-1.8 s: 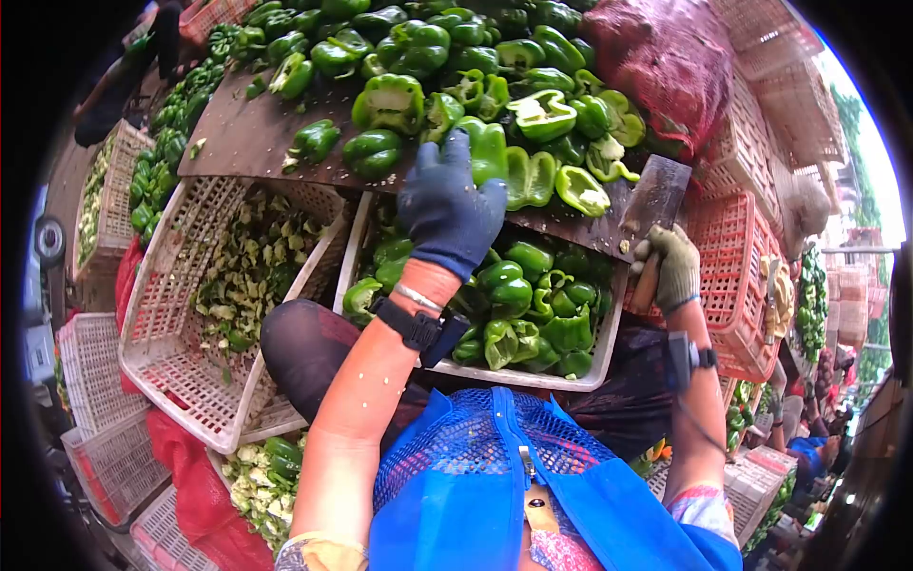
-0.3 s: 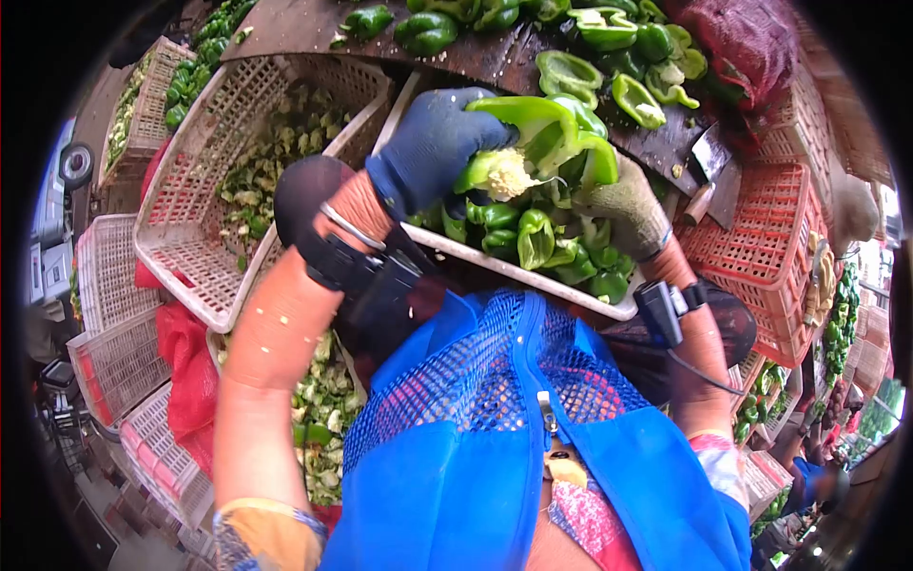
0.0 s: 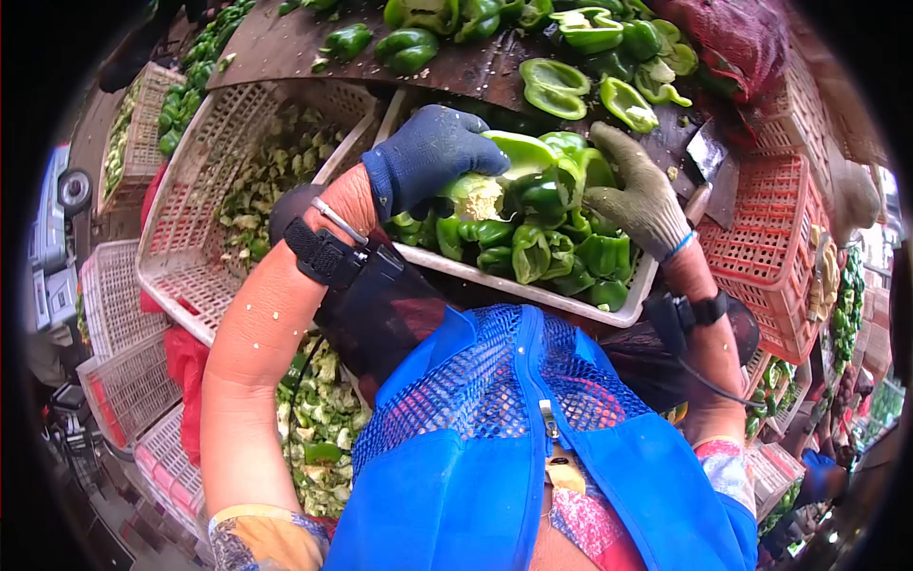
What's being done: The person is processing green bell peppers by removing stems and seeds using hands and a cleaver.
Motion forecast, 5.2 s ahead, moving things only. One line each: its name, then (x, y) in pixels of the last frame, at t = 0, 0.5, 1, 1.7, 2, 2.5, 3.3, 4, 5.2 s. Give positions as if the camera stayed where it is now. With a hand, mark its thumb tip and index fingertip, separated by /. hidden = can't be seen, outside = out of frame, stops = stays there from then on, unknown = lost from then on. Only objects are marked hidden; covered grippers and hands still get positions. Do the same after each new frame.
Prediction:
split green pepper with seed core: (525, 171) (559, 122) (548, 140) hidden hidden hidden hidden hidden hidden
opened pair of green pepper halves: (553, 87) (553, 87) (553, 87) (547, 94) (577, 167) (623, 182) hidden hidden hidden
hollow green pepper half: (628, 104) (628, 104) (628, 104) (628, 104) (628, 104) (628, 104) (628, 104) (628, 104) (624, 260)
left hand: (488, 177)/(495, 167) (563, 153)/(542, 105) (484, 97)/(465, 91) (327, 95)/(312, 77) (553, 183)/(559, 139) (600, 218)/(622, 208) (579, 265)/(615, 229) (620, 235)/(631, 218) (588, 279)/(603, 280)
right hand: (588, 193)/(597, 132) (563, 145)/(577, 117) (552, 158)/(560, 135) (547, 118)/(542, 79) (593, 189)/(603, 157) (595, 251)/(611, 229) (623, 295)/(625, 280) (637, 253)/(646, 240) (610, 287)/(611, 282)

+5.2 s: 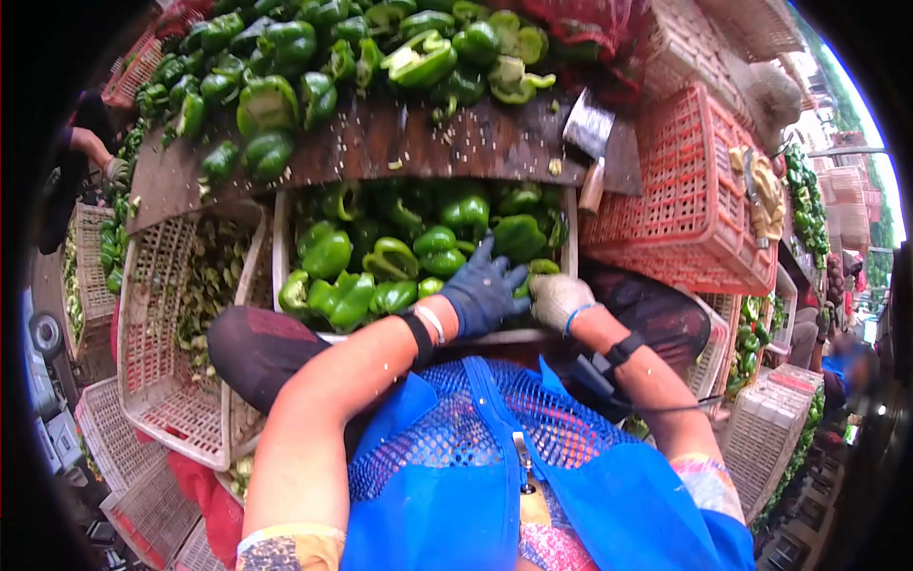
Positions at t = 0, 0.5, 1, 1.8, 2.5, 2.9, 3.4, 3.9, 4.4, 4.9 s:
pale green pepper piece with stem: (516, 81) (505, 74) (458, 191) (242, 229) hidden hidden hidden hidden hidden hidden
broken glossy green pepper: hidden hidden (238, 306) (238, 306) (237, 302) (132, 312) (299, 253) (431, 229) (456, 202) (458, 213)
left hand: (505, 305)/(523, 299) (434, 190)/(427, 146) (418, 184)/(410, 169) (130, 232)/(133, 231) (231, 295)/(230, 293) (120, 325)/(139, 295) (311, 270)/(309, 207) (405, 230)/(413, 213) (417, 228)/(406, 207) (345, 224)/(373, 225)
right hand: (535, 302)/(536, 295) (495, 83)/(519, 71) (468, 188)/(460, 161) (245, 257)/(236, 223) (391, 256)/(383, 218) (364, 281)/(358, 237) (334, 245)/(324, 188) (429, 278)/(418, 234) (449, 205)/(439, 185) (447, 240)/(433, 209)

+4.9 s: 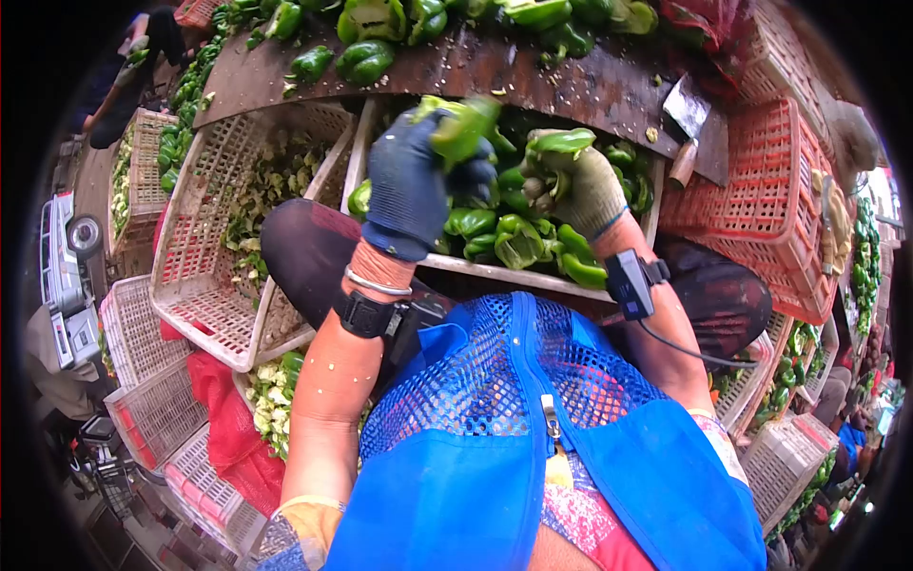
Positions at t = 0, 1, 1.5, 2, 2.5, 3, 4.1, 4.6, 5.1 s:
broken glossy green pepper: (559, 146) (453, 170) (457, 154) hidden hidden hidden hidden hidden hidden
dark green pepper half: (365, 61) (365, 61) (389, 63) (435, 116) (476, 161) hidden hidden hidden hidden
small green pepper piece: (311, 64) (311, 64) (311, 64) (311, 64) (318, 56) (429, 127) (453, 181) (467, 162) (447, 139)
left hand: (451, 119)/(477, 129) (306, 113)/(294, 97) (388, 68)/(382, 50) (415, 89)/(429, 70) (322, 57)/(301, 42) (433, 98)/(448, 88) (443, 176)/(433, 155) (457, 184)/(445, 168) (319, 108)/(304, 103)
right hand: (543, 169)/(532, 138) (486, 177)/(465, 140) (494, 133)/(502, 96) (430, 164)/(429, 113) (518, 148)/(522, 143) (440, 126)/(436, 90) (469, 174)/(451, 171) (462, 149)/(451, 156) (467, 108)/(449, 103)

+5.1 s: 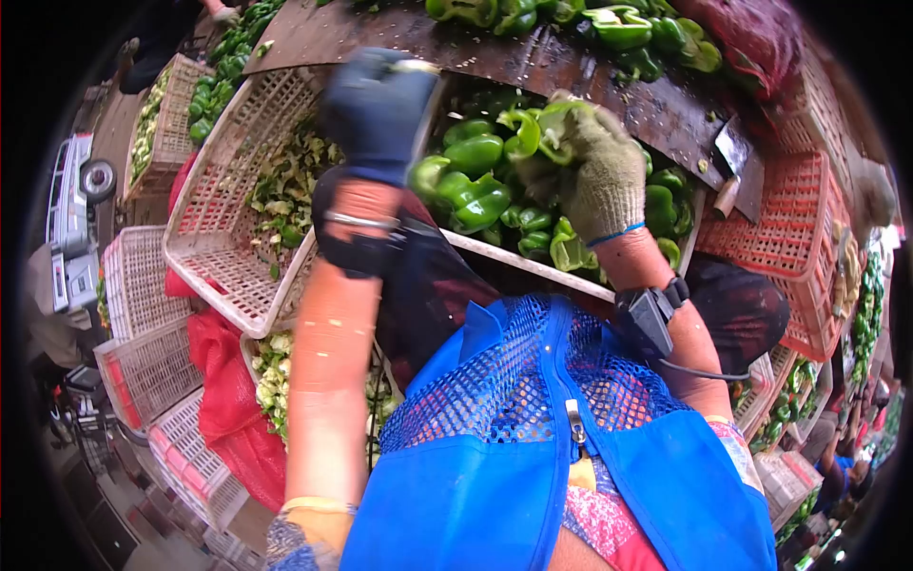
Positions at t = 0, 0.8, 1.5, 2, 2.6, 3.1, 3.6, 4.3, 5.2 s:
large open green pepper half: (462, 9) outside (508, 91) (402, 102) (348, 89) (357, 14) hidden hidden hidden
cut green pepper half: (515, 16) (515, 16) (515, 16) (515, 16) (515, 16) (515, 16) (515, 16) (531, 18) (537, 122)
left hand: (419, 69)/(403, 59) outside (484, 100)/(481, 52) (311, 93)/(324, 73) (242, 114)/(239, 91) (316, 82)/(310, 71) (265, 150)/(270, 131) (524, 6)/outside (534, 99)/(508, 88)
right hand: (577, 107)/(555, 98) (509, 132)/(502, 101) (496, 104)/(507, 65) (399, 101)/(375, 76) (332, 90)/(331, 60) (352, 11)/outside (445, 132)/(434, 88) (551, 42)/(577, 30) (548, 117)/(540, 84)

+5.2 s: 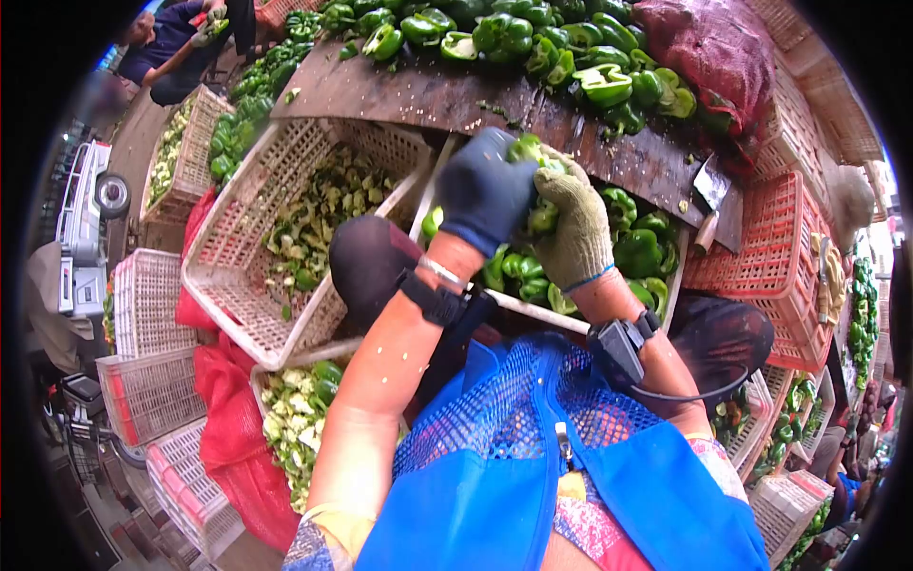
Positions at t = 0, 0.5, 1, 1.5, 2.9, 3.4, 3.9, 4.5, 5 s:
cut green pepper half: (534, 178) (511, 194) (451, 174) hidden hidden hidden hidden hidden hidden
green pepper half with white ribs: (603, 86) (603, 86) (603, 86) (603, 86) (600, 84) (579, 167) (515, 244) (425, 227) (434, 223)
left hand: (531, 158)/(510, 149) (413, 128)/(406, 111) (390, 173)/(388, 139) (491, 193)/(509, 158) (388, 116)/(374, 106) (576, 195)/(562, 159) (508, 177)/(488, 158) (245, 197)/(212, 186) (281, 144)/(269, 120)
right hand: (542, 173)/(536, 145) (487, 218)/(493, 162) (454, 224)/(451, 193) (519, 196)/(512, 194) (618, 102)/(616, 90) (598, 170)/(581, 118) (535, 253)/(515, 225) (434, 271)/(428, 254) (435, 241)/(439, 229)

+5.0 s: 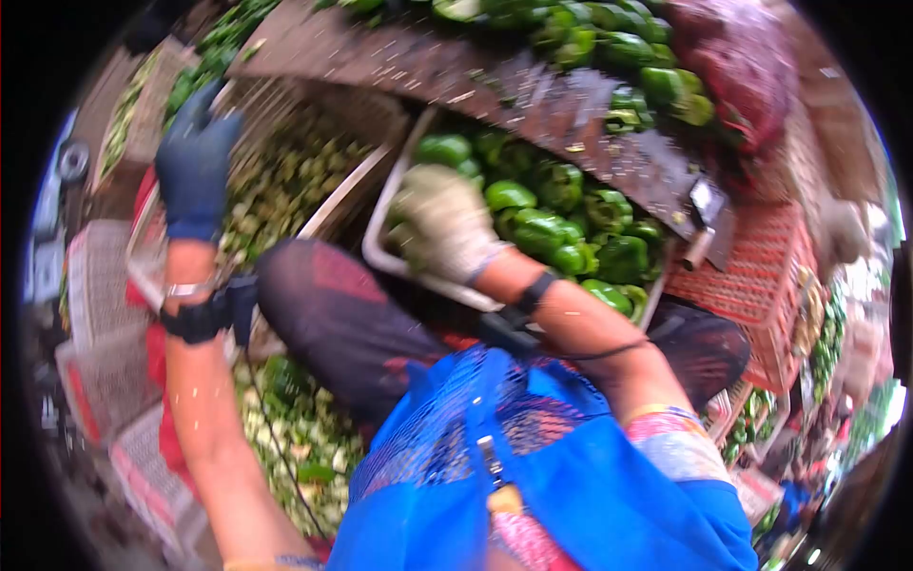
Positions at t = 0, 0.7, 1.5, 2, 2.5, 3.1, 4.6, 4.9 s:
green pepper half with white ribs: (404, 214) (405, 224) (430, 241) (430, 241) (430, 241) hidden hidden hidden
green pepper top with stem: (628, 110) (628, 110) (616, 88) (646, 133) (580, 194) (544, 169) hidden hidden
green pepper chunk: (566, 37) (566, 37) (566, 37) (566, 37) (566, 37) (566, 37) (566, 138) (563, 171)
left hand: (226, 116)/(215, 85) (403, 152)/(403, 148) (480, 120)/(483, 111) (617, 156)/(625, 115) (579, 252)/(571, 225) (534, 217)/(544, 195) (567, 159)/(563, 132) (553, 162)/(541, 149)
right hand: (404, 235)/(408, 221) (420, 248)/(431, 223) (615, 94)/(622, 81) (695, 161)/(663, 112) (587, 212)/(581, 169) (575, 152)/(551, 128) (563, 122)/(544, 104) (578, 150)/(561, 147)

